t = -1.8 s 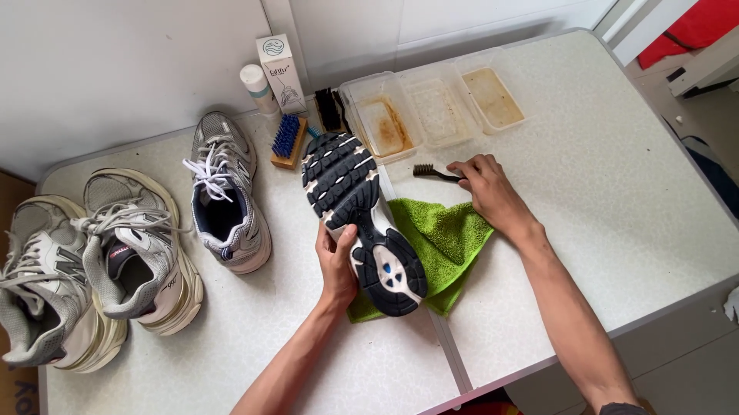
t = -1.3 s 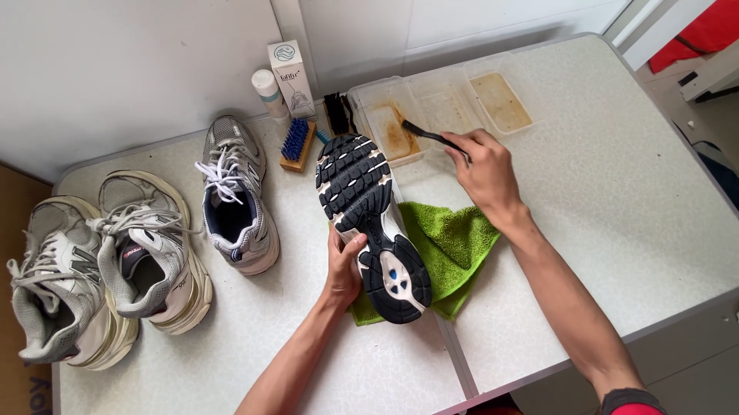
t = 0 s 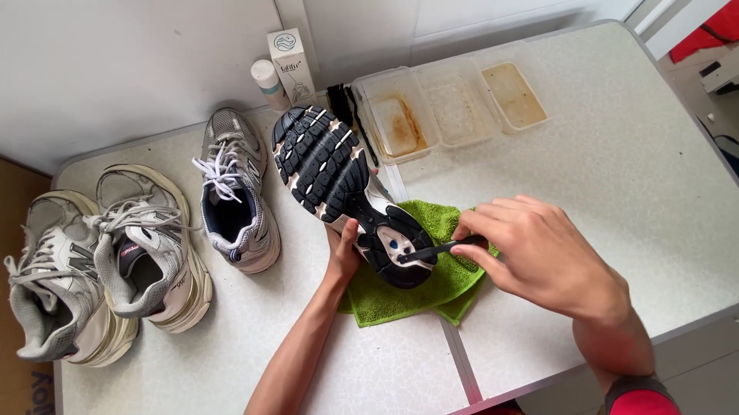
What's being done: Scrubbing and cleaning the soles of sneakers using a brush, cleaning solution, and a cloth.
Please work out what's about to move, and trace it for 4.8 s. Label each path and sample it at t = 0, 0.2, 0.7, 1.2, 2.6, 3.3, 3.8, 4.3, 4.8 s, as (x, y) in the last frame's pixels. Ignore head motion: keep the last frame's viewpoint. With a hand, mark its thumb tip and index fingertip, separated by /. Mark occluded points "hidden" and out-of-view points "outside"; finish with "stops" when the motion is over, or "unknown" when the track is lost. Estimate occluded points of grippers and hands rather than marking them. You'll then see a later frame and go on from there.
long-handled black brush: (462, 243) (468, 261) (471, 255) (467, 262) (468, 255) (473, 252) (487, 247) (488, 252) (470, 252)
left hand: (353, 220)/(346, 191) (355, 224)/(332, 196) (351, 223)/(333, 197) (353, 221)/(343, 192) (347, 215)/(337, 191) (352, 218)/(339, 192) (353, 220)/(339, 193) (355, 222)/(341, 197) (351, 214)/(330, 198)
right hand: (454, 252)/(467, 243) (462, 265)/(474, 260) (459, 263)/(476, 263) (449, 269)/(442, 253) (433, 259)/(424, 227) (436, 260)/(430, 240) (437, 257)/(450, 255) (432, 248)/(443, 244) (428, 243)/(426, 249)

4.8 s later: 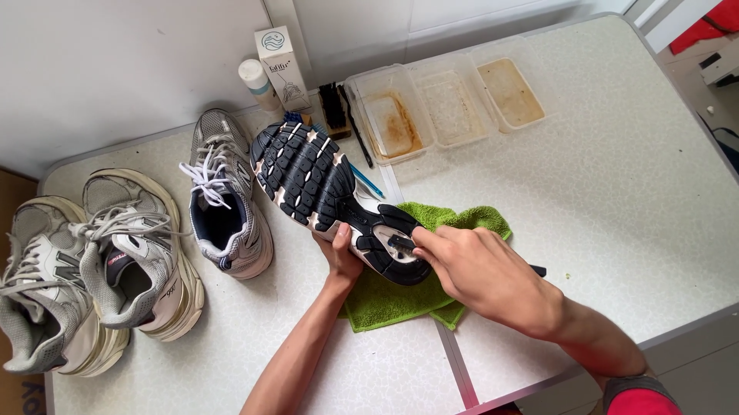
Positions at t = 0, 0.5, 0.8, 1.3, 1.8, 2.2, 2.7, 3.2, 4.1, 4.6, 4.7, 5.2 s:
long-handled black brush: (465, 257) (480, 259) (473, 257) (480, 256) (477, 255) (486, 258) (471, 254) (490, 257) (488, 260) (479, 263) (492, 268) (480, 268)
left hand: (345, 216)/(324, 199) (349, 220)/(333, 205) (345, 214)/(322, 196) (343, 215)/(319, 195) (345, 211)/(320, 192) (347, 212)/(321, 194) (346, 217)/(321, 198) (348, 219)/(326, 197) (350, 215)/(328, 190) (355, 213)/(328, 186) (360, 216)/(333, 188) (350, 209)/(327, 186)
right hand: (422, 248)/(420, 253) (462, 262)/(462, 251) (438, 265)/(452, 269) (443, 260)/(462, 260) (436, 260)/(459, 261) (453, 262)/(475, 263) (433, 256)/(441, 258) (460, 259)/(468, 257) (464, 262)/(454, 260) (433, 260)/(431, 261) (447, 263)/(447, 264) (435, 262)/(434, 265)

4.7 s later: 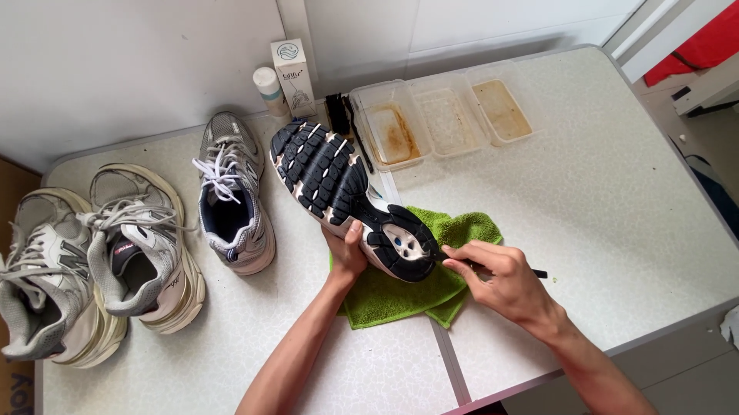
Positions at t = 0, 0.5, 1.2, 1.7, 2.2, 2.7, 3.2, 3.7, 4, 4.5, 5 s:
long-handled black brush: (487, 265) (476, 266) (479, 262) (491, 259) (457, 157) (457, 151) (474, 231) (494, 245) (490, 251) (483, 252) (477, 250)
left hand: (362, 219)/(336, 192) (352, 213)/(330, 191) (353, 214)/(332, 190) (349, 206)/(322, 181) (347, 210)/(326, 189) (351, 214)/(331, 193) (348, 214)/(330, 196) (352, 213)/(333, 193) stops
right hand: (446, 261)/(445, 261) (434, 259)/(433, 263) (433, 256)/(430, 262) (455, 257)/(450, 256) (419, 157)/(418, 154) (417, 152)/(416, 149) (420, 243)/(424, 242) (437, 249)/(440, 252) (458, 254)/(445, 247) (457, 257)/(437, 250) (428, 248)/(427, 236)

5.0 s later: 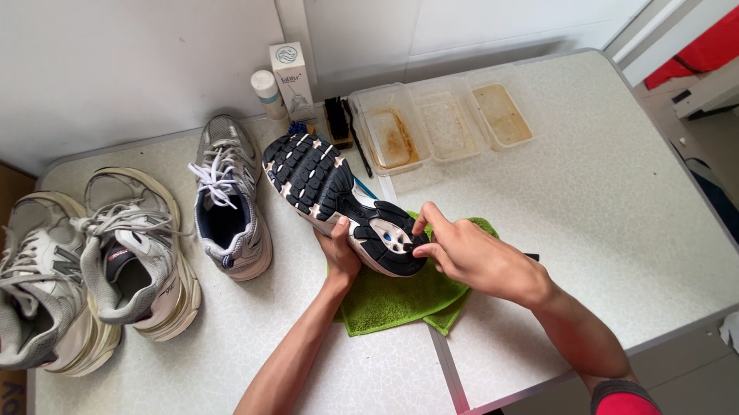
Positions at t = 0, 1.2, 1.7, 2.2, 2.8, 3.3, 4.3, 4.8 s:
long-handled black brush: (472, 252) (467, 261) (477, 264) (459, 258) (475, 261) (479, 256) (483, 176) (484, 177)
right hand: (423, 251)/(422, 238) (417, 253)/(411, 216) (441, 261)/(438, 235) (413, 248)/(409, 217) (440, 258)/(438, 227) (425, 246)/(422, 213) (459, 173)/(478, 155) (469, 268)/(452, 222)

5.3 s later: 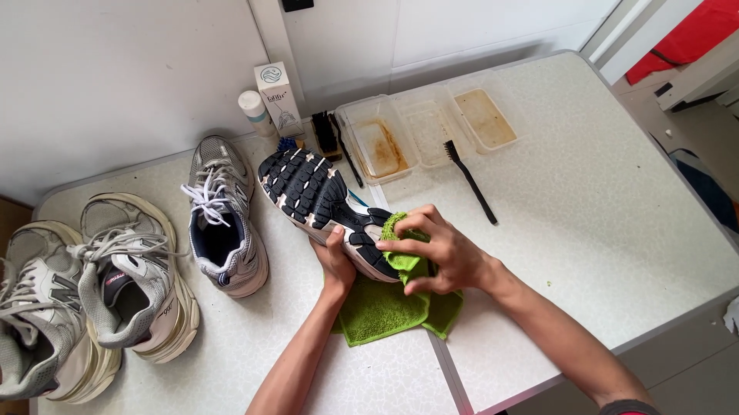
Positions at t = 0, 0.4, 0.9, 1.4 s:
right hand: (402, 297)/(382, 248) (392, 290)/(386, 247) (400, 286)/(403, 230) (397, 281)/(397, 250)

